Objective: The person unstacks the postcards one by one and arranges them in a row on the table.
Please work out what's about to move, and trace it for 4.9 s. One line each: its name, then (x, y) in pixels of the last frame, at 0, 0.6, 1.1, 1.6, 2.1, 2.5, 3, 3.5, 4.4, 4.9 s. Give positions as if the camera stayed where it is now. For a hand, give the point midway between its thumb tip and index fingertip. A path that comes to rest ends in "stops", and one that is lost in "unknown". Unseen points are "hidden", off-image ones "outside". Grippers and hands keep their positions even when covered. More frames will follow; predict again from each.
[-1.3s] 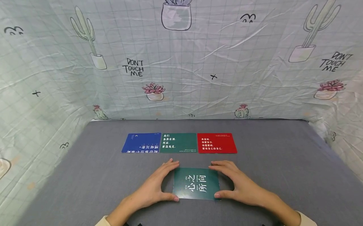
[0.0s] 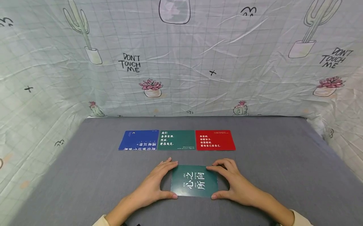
green postcard with four large white characters: (195, 181) (195, 181) (194, 180) (195, 179) (198, 178) (207, 170) (227, 157) (244, 147) (255, 139) (255, 140)
right hand: (208, 183) (208, 184) (208, 183) (208, 184) (210, 185) (220, 176) (239, 162) (255, 153) (264, 144) (263, 144)

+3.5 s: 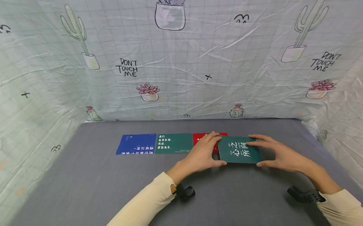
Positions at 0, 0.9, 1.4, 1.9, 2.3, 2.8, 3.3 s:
green postcard with four large white characters: (240, 149) (251, 142) stops
left hand: (223, 151) (235, 143) stops
right hand: (251, 155) (260, 146) stops

